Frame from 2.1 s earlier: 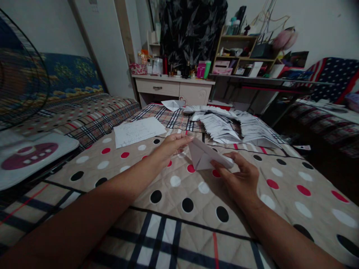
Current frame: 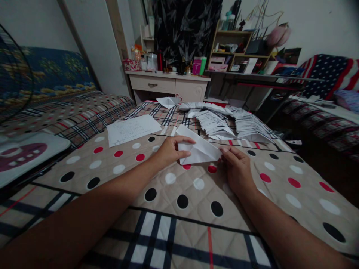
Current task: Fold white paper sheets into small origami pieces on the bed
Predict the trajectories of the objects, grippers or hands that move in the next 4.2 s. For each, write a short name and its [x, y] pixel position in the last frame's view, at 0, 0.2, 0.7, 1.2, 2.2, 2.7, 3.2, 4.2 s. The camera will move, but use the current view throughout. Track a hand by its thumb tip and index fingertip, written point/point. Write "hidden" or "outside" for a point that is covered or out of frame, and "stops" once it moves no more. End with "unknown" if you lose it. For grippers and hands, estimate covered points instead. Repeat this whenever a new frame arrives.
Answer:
white folded origami paper: [199, 147] [198, 148] [199, 155] [194, 154] [194, 148] [196, 152] [196, 160] [193, 162]
left hand: [192, 156]/[194, 144] [192, 156]/[194, 144] [195, 160]/[198, 151] [195, 159]/[188, 130] [194, 153]/[180, 125] [196, 157]/[183, 128] [194, 164]/[199, 146] [180, 153]/[184, 158]
right hand: [221, 148]/[219, 153] [220, 151]/[220, 154] [211, 154]/[216, 147] [205, 157]/[208, 150] [220, 157]/[218, 149] [203, 160]/[206, 156] [203, 162]/[209, 167] [207, 161]/[199, 163]

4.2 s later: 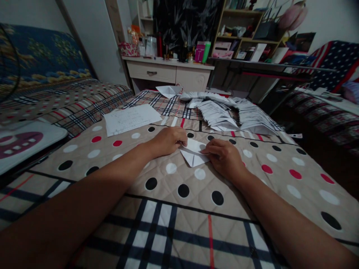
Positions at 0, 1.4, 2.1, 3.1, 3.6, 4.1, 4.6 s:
white folded origami paper: [194, 153] [199, 145] [200, 151] [196, 142] [205, 139] [197, 145] [203, 146]
left hand: [181, 143]/[185, 148] [195, 133]/[189, 131] [205, 149]/[198, 143] [187, 124]/[183, 134] [184, 131]/[186, 133] [172, 138]/[174, 144] [196, 157]/[201, 152]
right hand: [209, 152]/[200, 154] [204, 153]/[210, 152] [200, 155]/[200, 154] [206, 148]/[211, 153] [226, 143]/[223, 142] [223, 151]/[213, 151] [220, 155]/[214, 152]

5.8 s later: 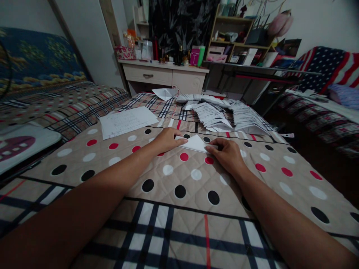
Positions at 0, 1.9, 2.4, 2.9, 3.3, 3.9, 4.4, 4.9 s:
white folded origami paper: [195, 143] [198, 136] [189, 126] [190, 129] [196, 128] [201, 131] [176, 116] [190, 136]
left hand: [187, 141]/[183, 142] [183, 137]/[178, 129] [201, 140]/[196, 143] [176, 121]/[174, 130] [191, 132]/[185, 134] [196, 136]/[189, 138] [163, 120]/[163, 131] [177, 125]/[175, 138]
right hand: [207, 146]/[209, 147] [205, 144]/[211, 149] [193, 138]/[196, 144] [197, 140]/[201, 143] [205, 136]/[208, 140] [209, 134]/[210, 149] [231, 133]/[225, 146] [201, 141]/[203, 135]

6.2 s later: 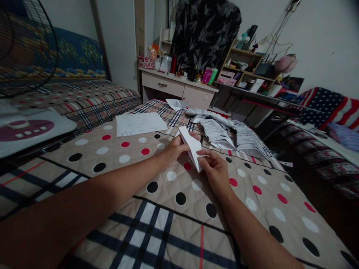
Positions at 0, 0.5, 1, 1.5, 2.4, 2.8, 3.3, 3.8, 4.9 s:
white folded origami paper: [192, 147] [193, 151] [201, 158] [202, 158] [205, 160] [203, 152] [199, 155] [198, 159] [197, 157]
left hand: [194, 148]/[197, 135] [194, 158]/[199, 149] [201, 159]/[208, 140] [194, 162]/[197, 164] [194, 161]/[198, 162] [197, 154]/[196, 157] [200, 152]/[200, 152] [209, 156]/[204, 156] [206, 151]/[200, 153]
right hand: [198, 157]/[198, 153] [192, 160]/[196, 158] [207, 159]/[206, 154] [208, 159]/[206, 154] [204, 157]/[201, 156] [212, 151]/[209, 148] [209, 152]/[207, 147] [208, 154]/[209, 154] [207, 155]/[209, 160]

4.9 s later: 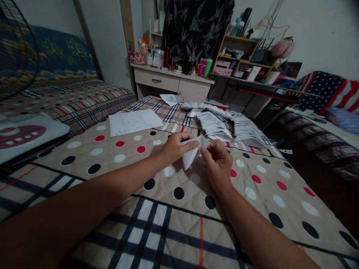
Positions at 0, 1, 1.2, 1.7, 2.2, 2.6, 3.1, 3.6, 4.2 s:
white folded origami paper: [192, 151] [190, 155] [189, 154] [201, 138] [206, 150] [197, 161] [194, 157] [197, 155] [192, 154]
left hand: [201, 144]/[196, 146] [198, 140]/[200, 143] [197, 134]/[200, 141] [198, 148]/[202, 151] [203, 170]/[203, 171] [199, 146]/[198, 140] [194, 146]/[196, 150] [194, 146]/[196, 149] [197, 144]/[192, 137]
right hand: [203, 148]/[205, 153] [201, 146]/[199, 150] [196, 149]/[196, 152] [212, 143]/[213, 138] [207, 145]/[209, 146] [204, 149]/[205, 151] [206, 153]/[205, 152] [208, 150]/[203, 142] [209, 144]/[195, 146]

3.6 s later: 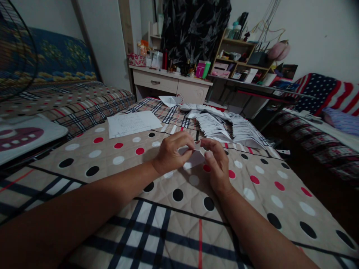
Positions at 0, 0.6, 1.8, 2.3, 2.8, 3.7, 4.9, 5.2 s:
white folded origami paper: [195, 156] [191, 155] [196, 155] [197, 157] [197, 160] [195, 167] [196, 154] [195, 152]
left hand: [193, 148]/[195, 151] [195, 145]/[190, 138] [201, 146]/[200, 141] [198, 148]/[200, 141] [196, 144]/[198, 146] [206, 154]/[200, 153] [199, 146]/[195, 148] [198, 144]/[194, 146]
right hand: [206, 151]/[202, 143] [207, 145]/[193, 147] [204, 146]/[203, 150] [202, 147]/[202, 152] [201, 148]/[202, 154] [204, 146]/[204, 159] [206, 146]/[198, 154] [204, 147]/[200, 144]

